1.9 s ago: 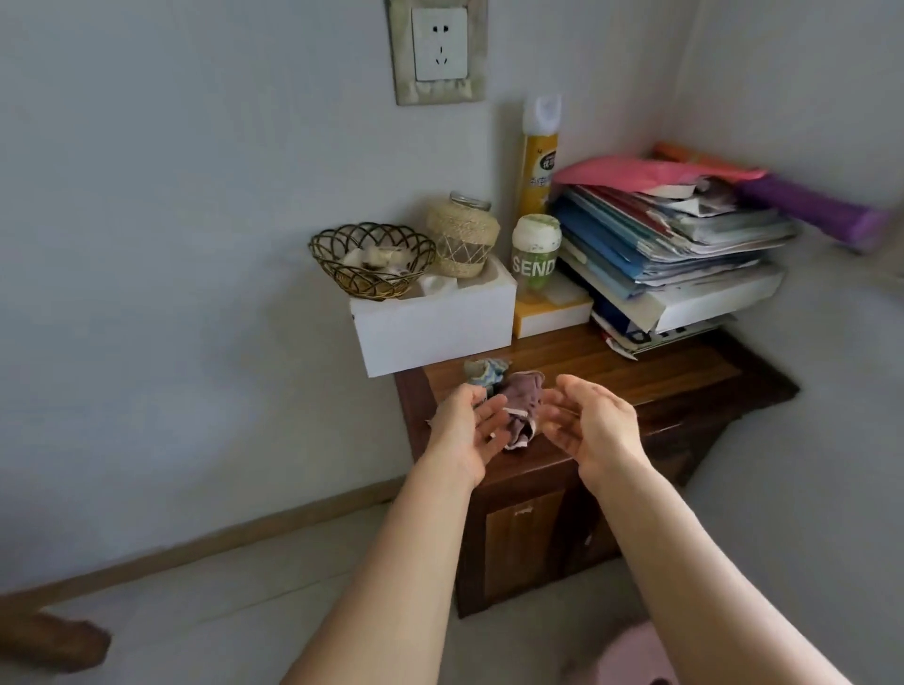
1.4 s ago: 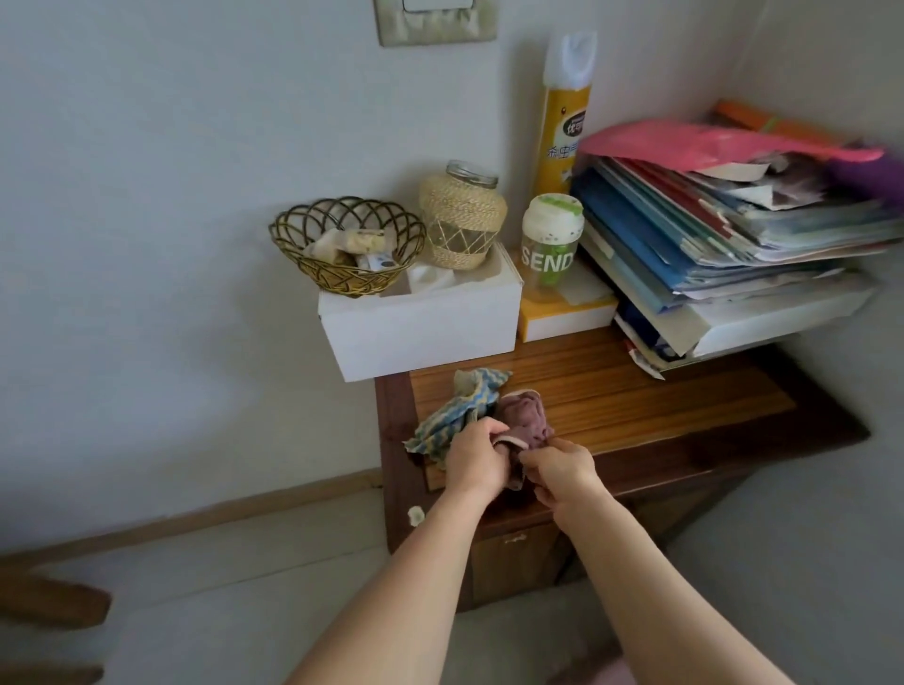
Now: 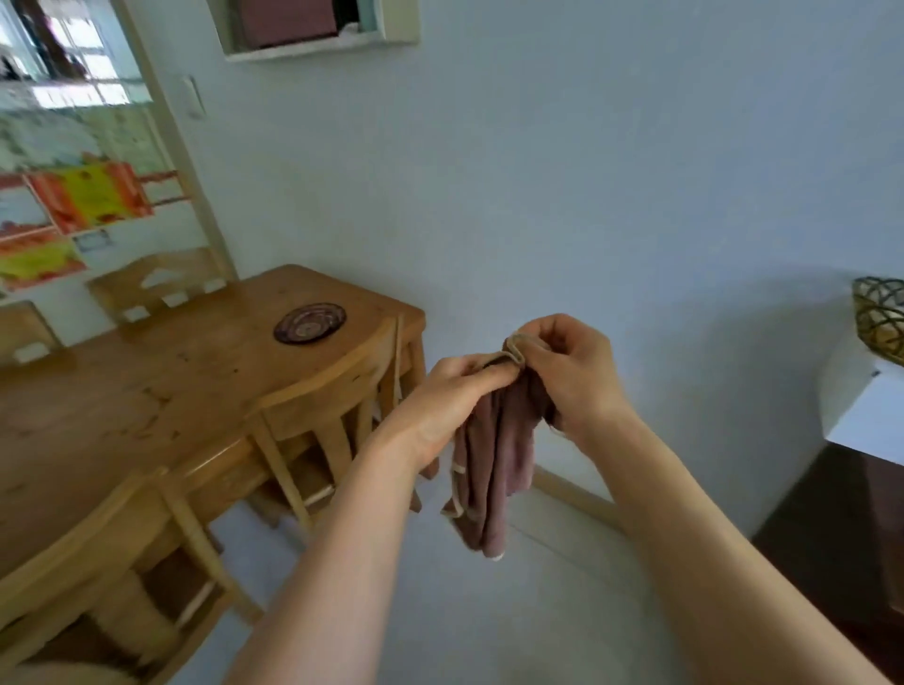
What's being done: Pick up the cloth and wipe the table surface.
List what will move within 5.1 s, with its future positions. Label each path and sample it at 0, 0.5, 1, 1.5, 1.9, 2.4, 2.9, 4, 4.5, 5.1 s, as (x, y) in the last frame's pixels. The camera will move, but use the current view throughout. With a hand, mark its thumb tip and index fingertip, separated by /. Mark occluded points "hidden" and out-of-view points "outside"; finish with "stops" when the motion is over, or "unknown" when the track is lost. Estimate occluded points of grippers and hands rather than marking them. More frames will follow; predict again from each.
mauve cloth with beige trim: (494, 445) (438, 431) (433, 340) (395, 307) (337, 281) (327, 282) (360, 291) (370, 312) (351, 302) (370, 312)
left hand: (517, 368)/(527, 374) (402, 325)/(412, 331) (405, 308)/(406, 306) (318, 283)/(300, 271) (266, 268)/(268, 272) (304, 247)/(315, 260) (344, 289)/(349, 280) (326, 311)/(310, 314) stops
right hand: (517, 340)/(517, 346) (418, 383)/(418, 377) (435, 291)/(426, 292) (418, 258)/(423, 270) (362, 235)/(370, 247) (316, 247)/(330, 268) (352, 271)/(345, 271) (350, 303)/(367, 303) (340, 297)/(332, 292) (354, 308)/(353, 305)

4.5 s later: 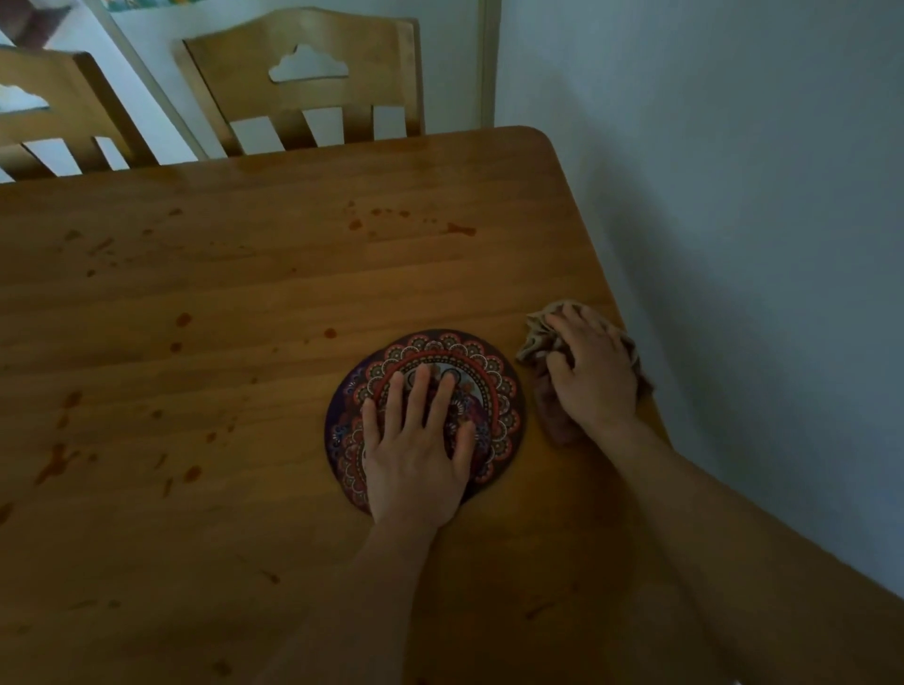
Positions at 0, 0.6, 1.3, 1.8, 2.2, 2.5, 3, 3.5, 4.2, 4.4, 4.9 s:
mauve cloth with beige trim: (576, 367) (596, 459) (577, 537) (607, 509) (577, 360) (521, 300) (541, 302) (570, 504) (493, 643) (431, 683) (368, 630)
left hand: (466, 420)/(443, 374) (467, 420)/(443, 376) (466, 420)/(443, 374) (468, 419)/(447, 374) (462, 398)/(446, 360) (462, 398)/(446, 366) (460, 397)/(444, 363) (460, 396)/(443, 360) (471, 537)/(482, 490) (444, 609)/(453, 544) (407, 674)/(423, 601)
right hand: (554, 350)/(550, 314) (553, 442)/(568, 402) (519, 525)/(545, 469) (568, 482)/(585, 442) (543, 336)/(561, 306) (483, 285)/(500, 257) (506, 288)/(510, 261) (526, 485)/(543, 441) (408, 644)/(413, 569) (446, 574)/(427, 547) (402, 454)/(384, 440)

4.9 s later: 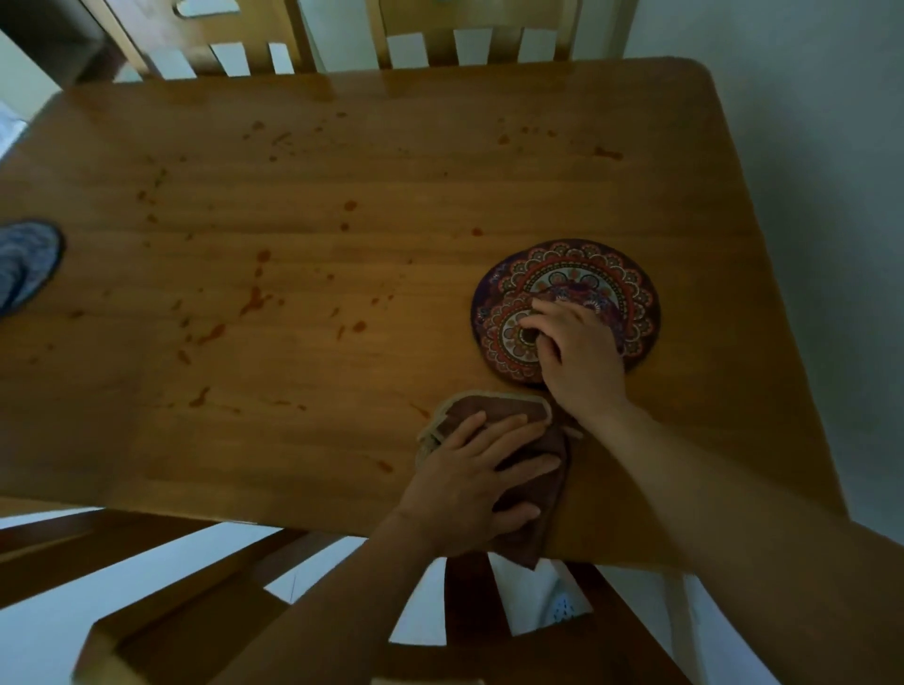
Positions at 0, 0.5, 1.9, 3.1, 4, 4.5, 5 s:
mauve cloth with beige trim: (497, 466) (367, 360) (391, 324) (446, 258) (391, 273) (408, 424) (327, 342)
left hand: (530, 502)/(545, 455) (410, 342)/(384, 312) (437, 323)/(425, 286) (470, 262)/(498, 248) (433, 268)/(425, 234) (448, 455)/(460, 397) (371, 331)/(350, 295)
right hand: (543, 333)/(525, 322) (525, 333)/(525, 312) (523, 330)/(522, 313) (516, 296)/(530, 285) stops

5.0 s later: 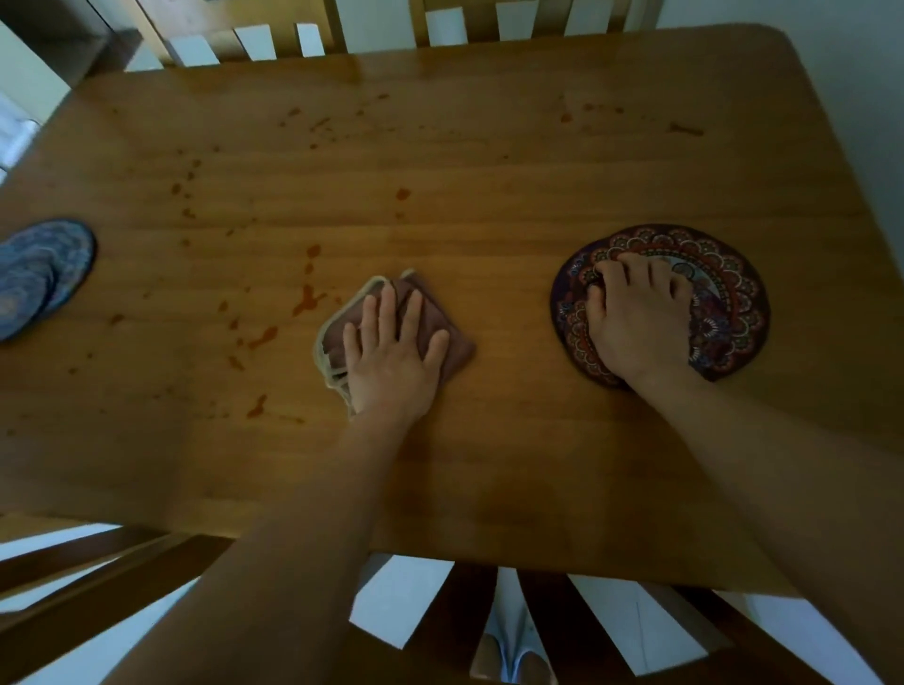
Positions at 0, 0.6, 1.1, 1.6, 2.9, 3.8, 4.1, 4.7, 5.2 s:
mauve cloth with beige trim: (391, 343) (427, 427) (354, 339) (282, 265) (357, 268) (386, 195) (391, 250) (353, 326) (304, 326)
left hand: (441, 330)/(413, 292) (481, 443)/(462, 376) (399, 327)/(371, 284) (318, 244)/(289, 223) (394, 269)/(395, 235) (411, 180)/(425, 174) (421, 250)/(435, 232) (359, 291)/(375, 285) (286, 293)/(276, 247)
right hand: (599, 289)/(611, 272) (602, 290)/(616, 274) (444, 295)/(441, 260) (417, 299)/(430, 270) (421, 303)/(434, 275) (422, 302)/(432, 276) (423, 302)/(432, 281) (402, 288)/(410, 297) (334, 261)/(311, 263)

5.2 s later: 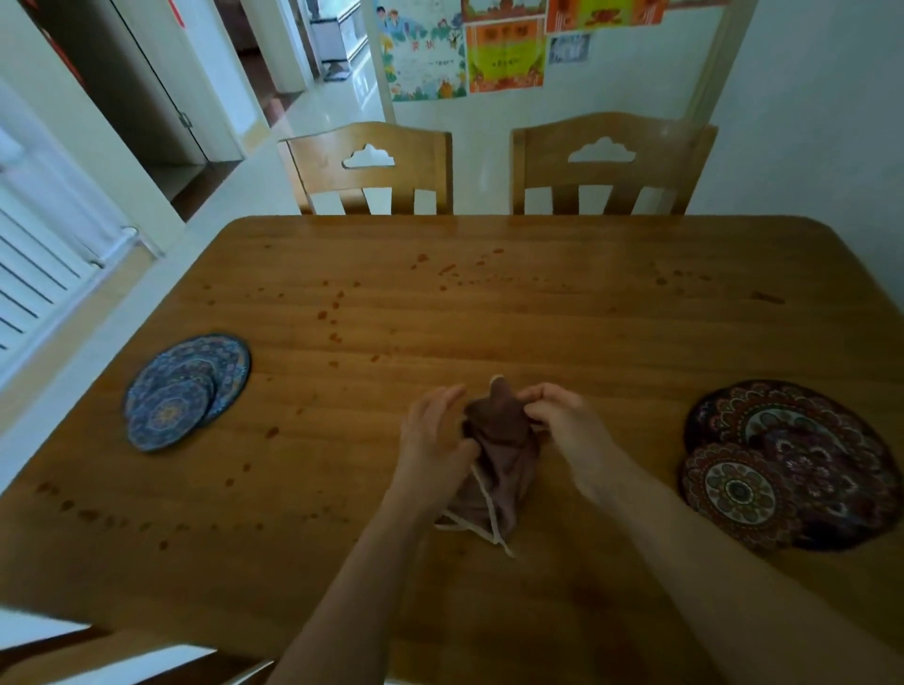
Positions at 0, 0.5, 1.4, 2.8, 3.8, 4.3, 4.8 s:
mauve cloth with beige trim: (494, 463) (493, 426) (502, 434) (459, 365) (368, 425) (410, 444) (365, 488)
left hand: (476, 431)/(462, 388) (439, 356)/(449, 360) (479, 448)/(481, 461) (507, 351)/(488, 325) (413, 409)/(401, 375) (459, 430)/(445, 395) (418, 468)/(399, 428)
right hand: (527, 407)/(514, 410) (547, 345)/(531, 348) (568, 441)/(558, 434) (563, 409)/(574, 386) (522, 422)/(525, 395) stops

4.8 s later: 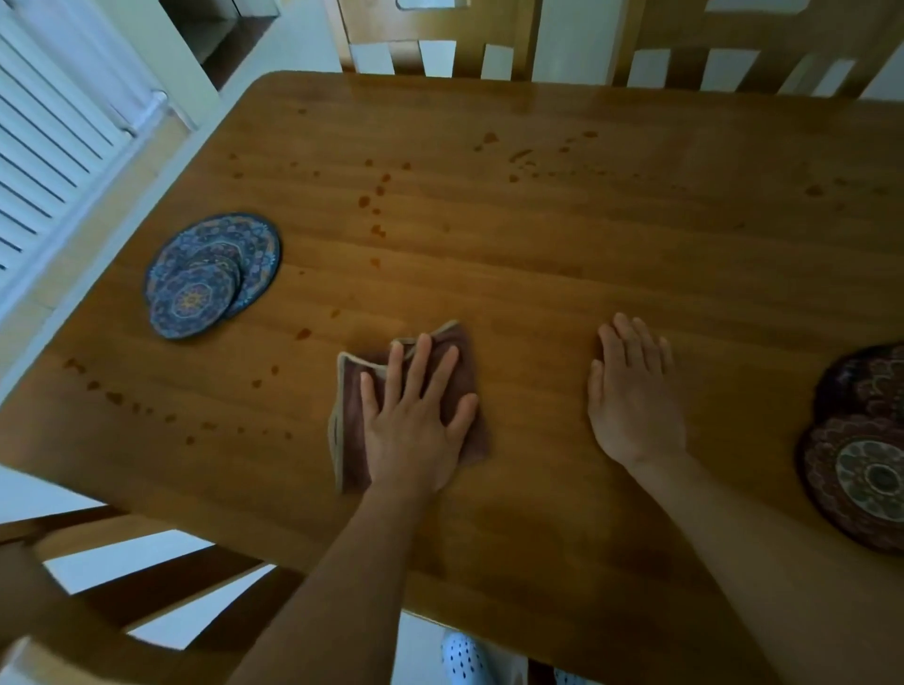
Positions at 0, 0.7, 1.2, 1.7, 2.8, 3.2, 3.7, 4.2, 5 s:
mauve cloth with beige trim: (407, 410) (413, 481) (293, 413) (377, 376) (427, 282) (332, 374) (365, 311) (354, 415) (289, 387)
left hand: (470, 395)/(450, 345) (477, 462)/(450, 405) (332, 358)/(288, 340) (432, 381)/(433, 332) (475, 283)/(481, 250) (378, 394)/(394, 347) (416, 304)/(408, 265) (411, 417)/(403, 363) (303, 376)/(336, 360)
right hand: (600, 357)/(609, 324) (535, 376)/(539, 340) (451, 403)/(462, 370) (459, 398)/(465, 366) (456, 358)/(468, 342) (461, 358)/(469, 345) (464, 359)/(472, 340) (462, 366)/(471, 345) (300, 348)/(311, 326)

